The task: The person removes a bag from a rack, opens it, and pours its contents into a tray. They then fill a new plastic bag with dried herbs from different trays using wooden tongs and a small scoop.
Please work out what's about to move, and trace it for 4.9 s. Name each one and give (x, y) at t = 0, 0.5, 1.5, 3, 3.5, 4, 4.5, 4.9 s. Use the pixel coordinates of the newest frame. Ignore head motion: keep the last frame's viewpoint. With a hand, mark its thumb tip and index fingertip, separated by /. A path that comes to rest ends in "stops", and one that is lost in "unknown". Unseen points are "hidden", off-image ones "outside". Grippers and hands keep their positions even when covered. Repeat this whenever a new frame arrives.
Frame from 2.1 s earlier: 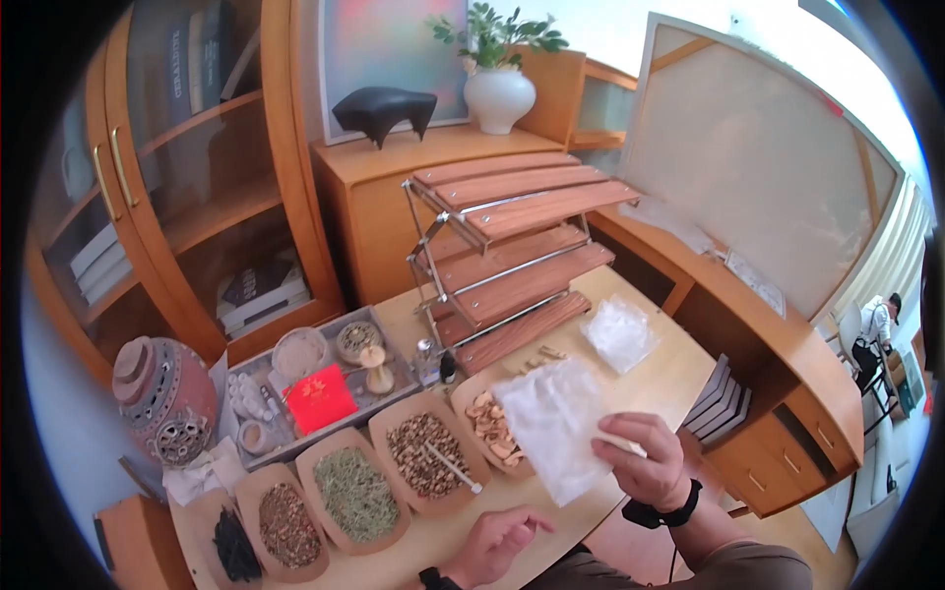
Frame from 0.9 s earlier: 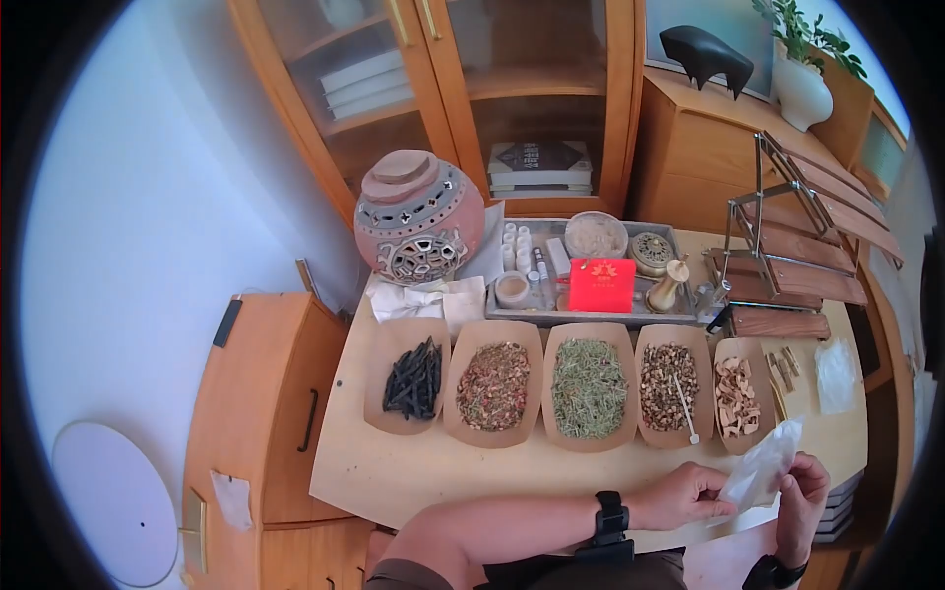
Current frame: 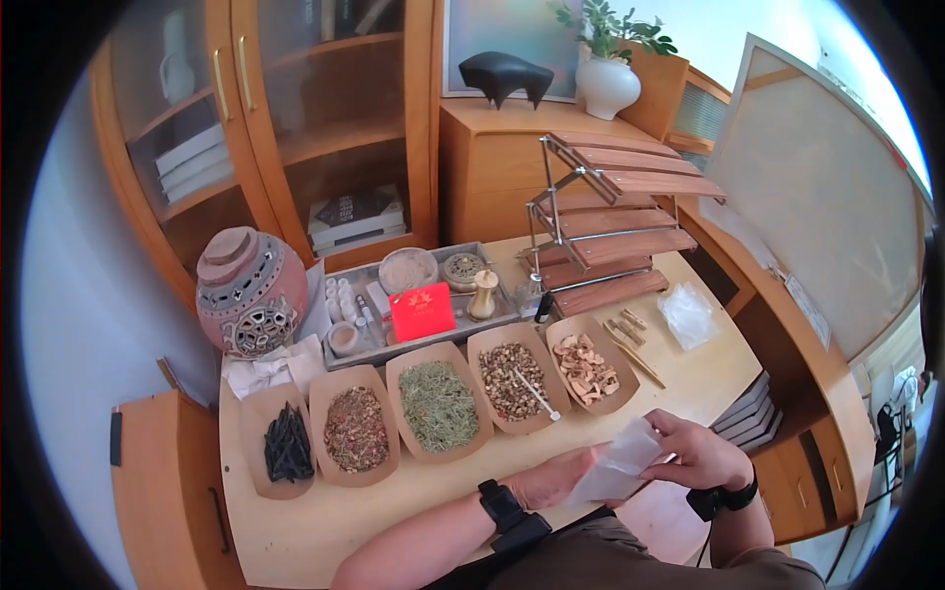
translucent white sachet bag: (617, 463) (596, 448) (636, 441) (640, 445) (634, 447) stops
wooden tongs: (633, 355) (633, 355) (633, 355) (622, 329) (622, 302) (618, 334) (610, 340) (611, 338)
left hand: (593, 444)/(637, 445) (582, 424)/(630, 426) (635, 495)/(631, 412) (641, 484)/(640, 413) (632, 493)/(635, 412) stops
right hand: (647, 480)/(637, 466) (622, 469)/(603, 450) (678, 430)/(660, 410) (637, 343)/(643, 342) (636, 322)/(630, 308) (636, 336)/(634, 321) (629, 342)/(627, 329) (629, 341)/(627, 330)

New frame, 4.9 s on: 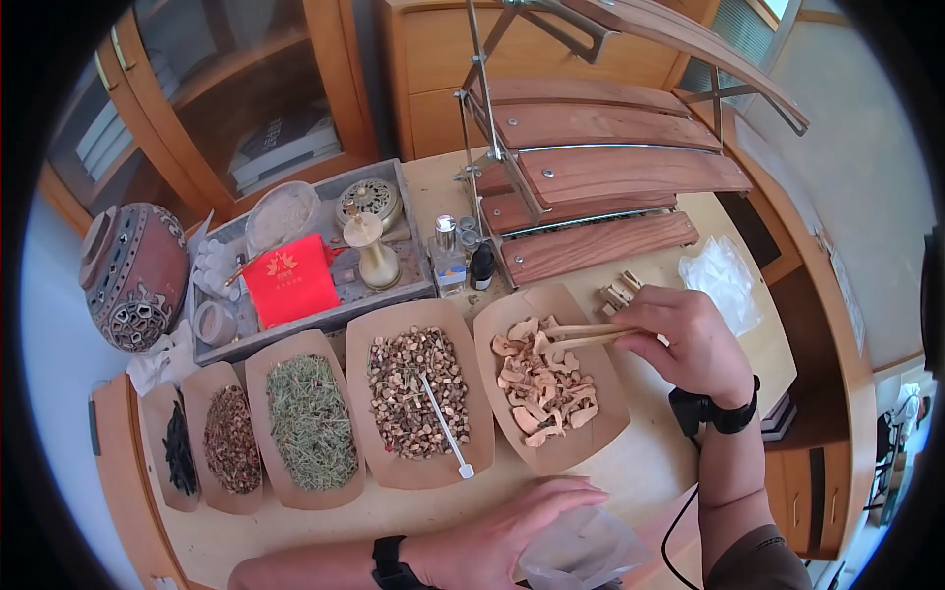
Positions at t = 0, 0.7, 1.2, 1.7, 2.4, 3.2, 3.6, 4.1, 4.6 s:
translucent white sachet bag: (580, 547) (579, 546) (579, 549) (580, 543) (589, 525) (591, 527) (590, 530) (588, 534) (587, 538)
wooden tongs: (594, 335) (588, 355) (589, 350) (637, 400) (665, 439) (666, 439) (601, 336) (593, 347) (585, 359)
pale dried root slice: hidden hidden (524, 373) (586, 460) hidden hidden hidden hidden hidden
right hand: (625, 344)/(624, 325) (622, 361)/(621, 341) (626, 353)/(628, 336) (654, 381)/(650, 357) (681, 417)/(659, 390) (682, 416)/(661, 396) (633, 344)/(632, 319) (625, 353)/(621, 329) (620, 351)/(619, 335)

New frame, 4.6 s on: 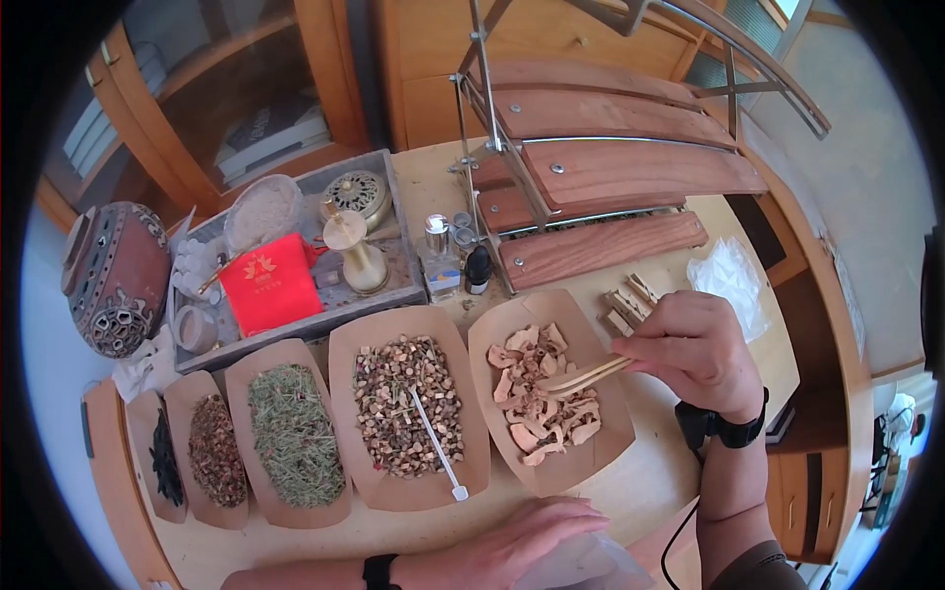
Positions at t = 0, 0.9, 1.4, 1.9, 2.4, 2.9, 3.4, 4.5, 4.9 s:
wooden tongs: (591, 375) (690, 519) (695, 527) (688, 529) (609, 375) (597, 358) (600, 351) (610, 369) (659, 451)
brown-edged dried root slice: hidden hidden hidden hidden hidden hidden hidden (538, 401) (607, 517)
left hand: outside/(609, 523) outside/(608, 522) outside/(607, 523) outside/(608, 522) outside/(607, 526) outside/(604, 528) outside/(602, 529) outside/(605, 524) outside/(590, 507)
right hand: (628, 366)/(628, 349) (698, 469)/(696, 443) (698, 485)/(695, 454) (694, 490)/(689, 458) (644, 379)/(644, 352) (634, 365)/(632, 343) (632, 362)/(629, 337) (643, 379)/(640, 355) (689, 437)/(675, 411)

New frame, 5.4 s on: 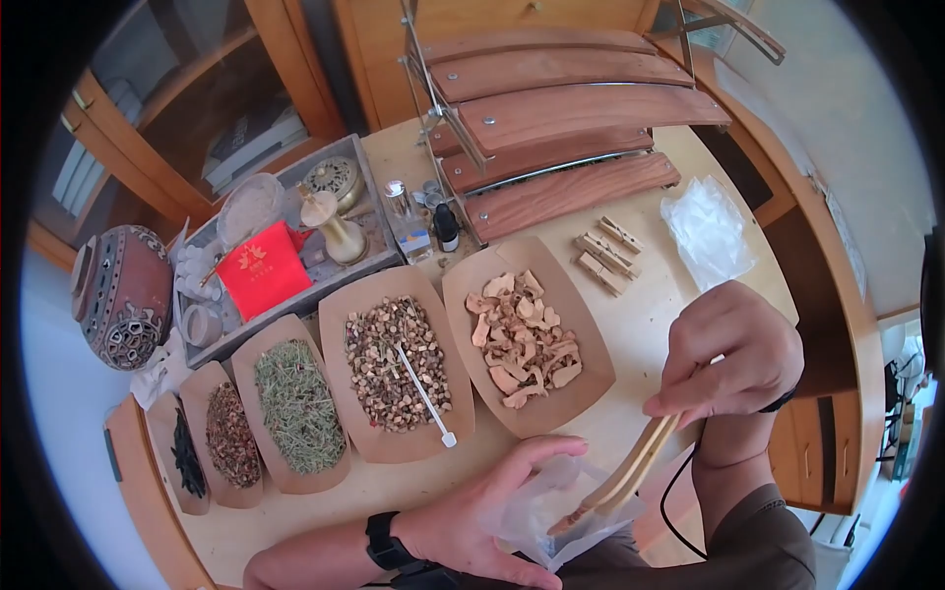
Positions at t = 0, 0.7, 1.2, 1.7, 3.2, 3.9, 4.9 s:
wooden tongs: (635, 466) (568, 358) (564, 339) (563, 326) (554, 323) (559, 309) (562, 316)
right hand: (682, 428)/(661, 407) (611, 349)/(600, 325) (608, 340)/(605, 321) (608, 329)/(604, 306) (604, 322)/(600, 299) (604, 314)/(594, 290) (601, 321)/(595, 298)

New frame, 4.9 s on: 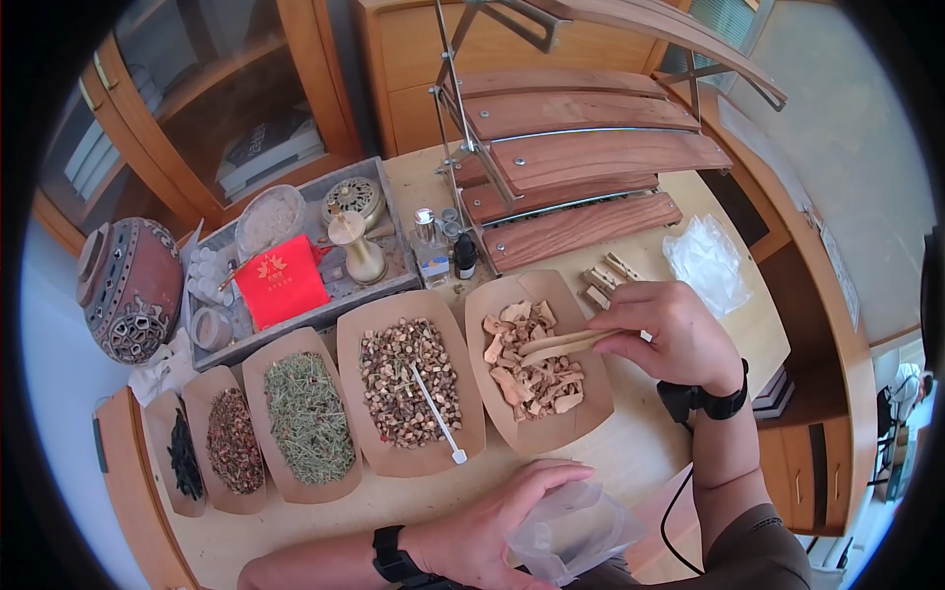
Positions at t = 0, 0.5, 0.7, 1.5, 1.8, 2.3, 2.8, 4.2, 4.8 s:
wooden tongs: (570, 344) (575, 331) (591, 333) (590, 329) (598, 317) (595, 325) (597, 324) (628, 458) (592, 301)
right hand: (606, 349)/(601, 328) (610, 338)/(609, 322) (626, 342)/(620, 318) (622, 336)/(617, 319) (628, 328)/(622, 311) (627, 336)/(620, 316) (625, 335)/(619, 314) (659, 435)/(636, 419) (623, 310)/(617, 291)

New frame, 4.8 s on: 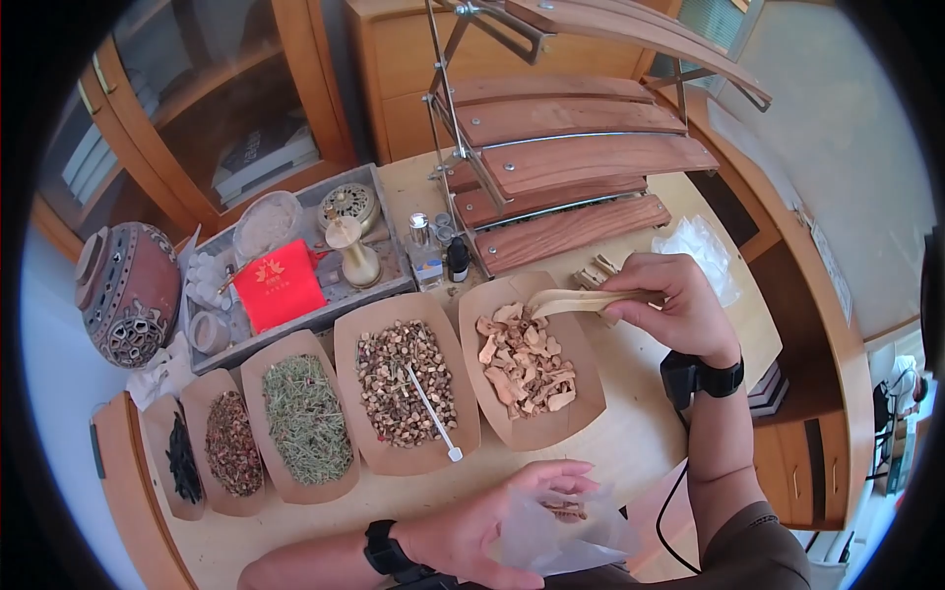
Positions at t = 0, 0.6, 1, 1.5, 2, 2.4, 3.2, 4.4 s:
translucent white sachet bag: (564, 530) (564, 535) (552, 519) (537, 503) (541, 479) (543, 465) (556, 446) (540, 459)
wooden tongs: (582, 301) (602, 356) (610, 415) (594, 498) (615, 467) (620, 404) (583, 283) (585, 428)
left hand: (540, 586)/(580, 468) (555, 588)/(590, 482) (540, 561)/(571, 474) (515, 539)/(514, 457) (496, 519)/(470, 518) (490, 512)/(478, 509) (486, 507)/(476, 504) (488, 503)/(478, 501)
right hand: (612, 309)/(606, 291) (627, 359)/(618, 339) (633, 414)/(615, 385) (599, 484)/(587, 465) (605, 465)/(594, 454) (604, 433)/(592, 403) (589, 303)/(583, 287) (599, 428)/(594, 416)

